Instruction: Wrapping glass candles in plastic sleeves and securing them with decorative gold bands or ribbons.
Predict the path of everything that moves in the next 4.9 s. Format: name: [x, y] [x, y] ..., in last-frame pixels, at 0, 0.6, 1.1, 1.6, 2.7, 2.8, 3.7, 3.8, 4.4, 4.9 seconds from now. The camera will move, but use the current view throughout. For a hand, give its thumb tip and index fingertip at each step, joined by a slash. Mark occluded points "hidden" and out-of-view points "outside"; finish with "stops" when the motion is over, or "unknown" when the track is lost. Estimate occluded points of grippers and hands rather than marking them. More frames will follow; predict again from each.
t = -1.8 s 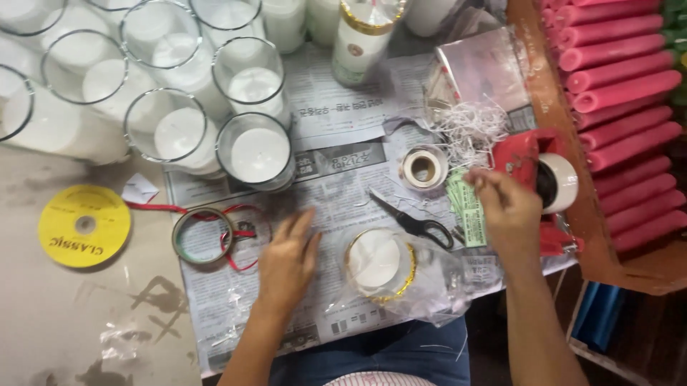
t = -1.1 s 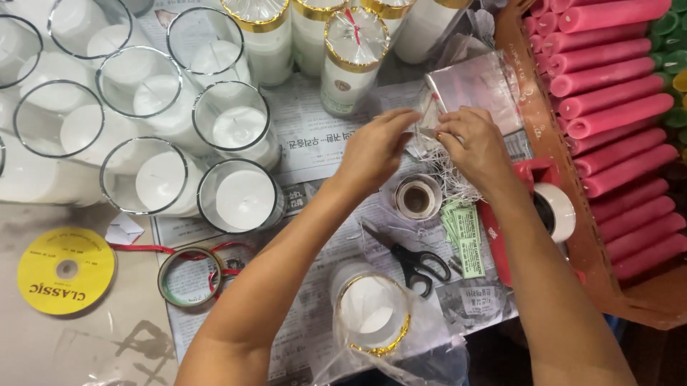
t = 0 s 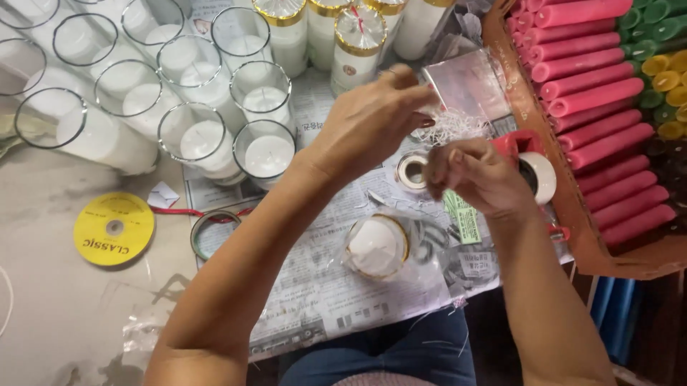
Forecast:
gold-rimmed glass candle in plastic sleeve: [378, 247] [377, 244] [386, 256] [377, 251] [387, 248] [386, 253] [391, 246] [395, 244] [390, 242] [479, 311]
thin white string tie: hidden hidden hidden hidden hidden hidden hidden hidden [423, 249] [451, 276]
left hand: [431, 121]/[435, 104] [390, 288]/[391, 210] [403, 251]/[408, 252] [405, 281]/[385, 231] [404, 247]/[396, 249] [401, 248]/[394, 252] [400, 238]/[394, 248] [400, 236]/[393, 247] [392, 230]/[396, 239] [560, 373]/[550, 346]
right hand: [451, 160]/[449, 189] [380, 289]/[394, 211] [379, 261]/[390, 250] [377, 258]/[369, 250] [418, 228]/[405, 264] [398, 245]/[405, 272] [398, 218]/[399, 227] [395, 223]/[392, 225] [428, 248]/[419, 248] [380, 367]/[376, 334]

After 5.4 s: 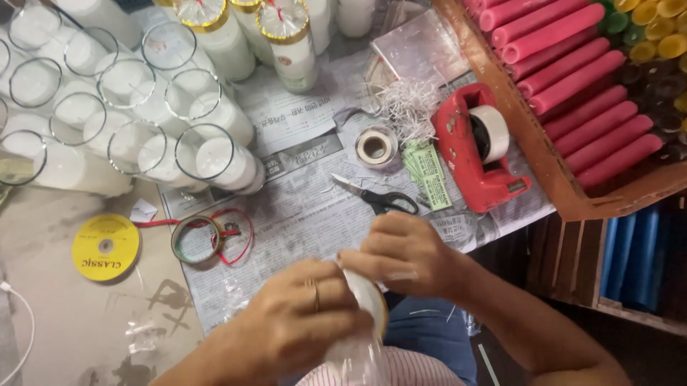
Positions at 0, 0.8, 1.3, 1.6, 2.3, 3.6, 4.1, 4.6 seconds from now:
gold-rimmed glass candle in plastic sleeve: [356, 306] [344, 228] [348, 230] [353, 241] [449, 345] [350, 230] [352, 228] [336, 239]
thin white string tie: [399, 277] [365, 191] [403, 239] [382, 268] [422, 266] [337, 266] [338, 271] hidden
left hand: [357, 341]/[370, 327] [345, 225]/[348, 226] [347, 225]/[351, 224] [355, 229]/[359, 235] [423, 378]/[445, 367] [334, 207]/[333, 215] [334, 201]/[335, 211] [317, 235]/[292, 238]
right hand: [360, 267]/[342, 255] [362, 179]/[362, 192] [403, 230]/[408, 242] [392, 268]/[391, 280] [420, 256]/[415, 270] [336, 278]/[334, 278] [331, 290]/[335, 295] [297, 208]/[300, 217]

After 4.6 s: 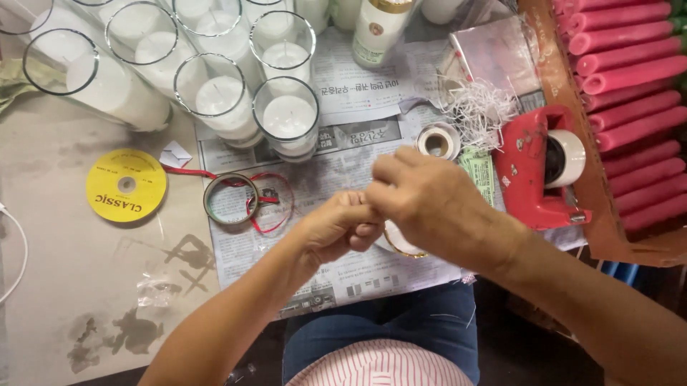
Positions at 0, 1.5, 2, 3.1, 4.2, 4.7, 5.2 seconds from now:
black-handled scissors: [426, 198] [426, 198] [426, 198] [417, 193] [428, 277] [446, 247] [417, 189]
red ribbon: [255, 186] [255, 186] [255, 186] [255, 186] [255, 186] [261, 194] [293, 215]
thin white string tie: hidden [425, 201] [416, 214] [409, 234] [392, 260] hidden hidden
left hand: [384, 223]/[359, 221] [373, 219]/[373, 227] [380, 203]/[382, 213] [382, 207]/[376, 214] [384, 268]/[381, 270] [276, 235]/[271, 227] [323, 239]/[323, 236]
right hand: [386, 193]/[391, 204] [440, 188]/[446, 193] [439, 171]/[442, 188] [431, 225]/[433, 201] [449, 316]/[417, 281] [438, 248]/[447, 239] [389, 306]/[373, 298]

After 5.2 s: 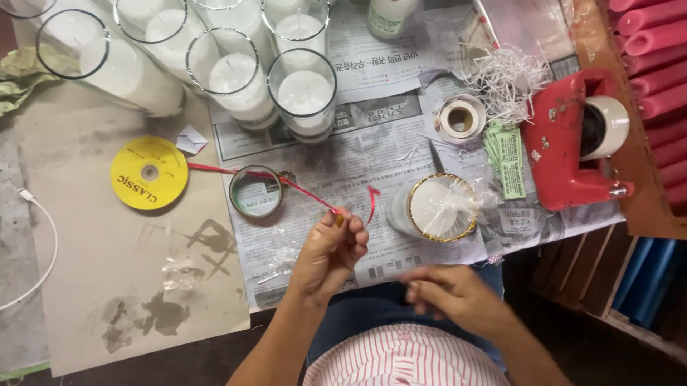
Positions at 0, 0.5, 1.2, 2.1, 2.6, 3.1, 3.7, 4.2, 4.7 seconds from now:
red ribbon: [313, 197] [348, 236] [343, 220] [326, 217] [330, 183] [314, 166] [325, 149] [330, 167] [329, 174]
gold tape roll: [255, 192] [255, 192] [262, 228] stops
left hand: [345, 221]/[345, 217] [334, 238]/[336, 229] [250, 256]/[257, 242] [445, 226]/[437, 227] [433, 223]/[436, 229] [423, 177]/[429, 184] [437, 169]/[429, 185] [429, 194]/[428, 188] [441, 187]/[439, 186]
right hand: [414, 289]/[397, 280] [385, 254]/[374, 258] [462, 257]/[452, 249] [473, 233]/[470, 236] [465, 178]/[468, 179] [441, 193]/[442, 202] [446, 187]/[446, 206] [451, 198]/[441, 190] [453, 192]/[448, 187]

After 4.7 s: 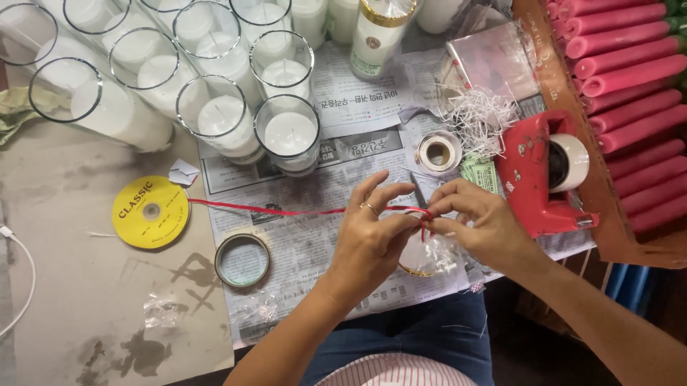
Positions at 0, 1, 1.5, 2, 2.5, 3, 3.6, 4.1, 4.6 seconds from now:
black-handled scissors: [420, 196] hidden hidden [497, 290] [428, 287] [428, 286] [491, 278] [472, 255] [473, 261]
red ribbon: [311, 212] [325, 207] [303, 212] [298, 221] [292, 221] [290, 219] [269, 220] stops
left hand: [417, 222]/[415, 222] [420, 247]/[413, 256] [430, 287]/[447, 212] [403, 239]/[404, 237] [395, 239]/[385, 244] [387, 238]/[383, 242] [431, 228]/[428, 221] [447, 224]/[442, 225] [466, 237]/[459, 240]
right hand: [430, 225]/[426, 221] [425, 192]/[421, 189] [433, 249]/[440, 241] [493, 334]/[480, 283] [449, 327]/[413, 290] [432, 332]/[416, 291] [498, 333]/[495, 268] [492, 294]/[470, 243] [480, 282]/[462, 236]

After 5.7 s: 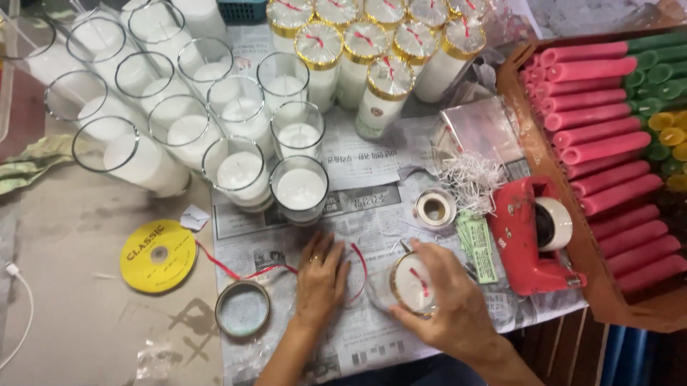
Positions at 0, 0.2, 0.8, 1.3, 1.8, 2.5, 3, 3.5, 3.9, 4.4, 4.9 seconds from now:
gold-rimmed glass candle in plastic sleeve: [408, 284] [438, 227] [435, 89] [435, 105] stops
white candle in clear glass: [299, 189] [299, 189] [299, 189] [299, 189] [304, 192] [369, 227] [413, 252] stops
black-handled scissors: [441, 294] [437, 291] [437, 291] [437, 291] [435, 284] [373, 314] [389, 325] stops
left hand: [346, 260]/[341, 241] [348, 260]/[342, 243] [350, 262]/[345, 245] [347, 260]/[345, 245] [319, 224]/[274, 203] [403, 257]/[351, 217] [425, 277]/[387, 240] stops
right hand: [391, 307]/[413, 245] [441, 235]/[468, 165] [423, 84]/[459, 32] [455, 184]/[469, 158] [436, 294]/[438, 271] [372, 318]/[367, 301] [482, 283]/[484, 267] [481, 275]/[496, 255] [494, 257]/[491, 247] [475, 239]/[485, 229] [477, 276]/[484, 265]

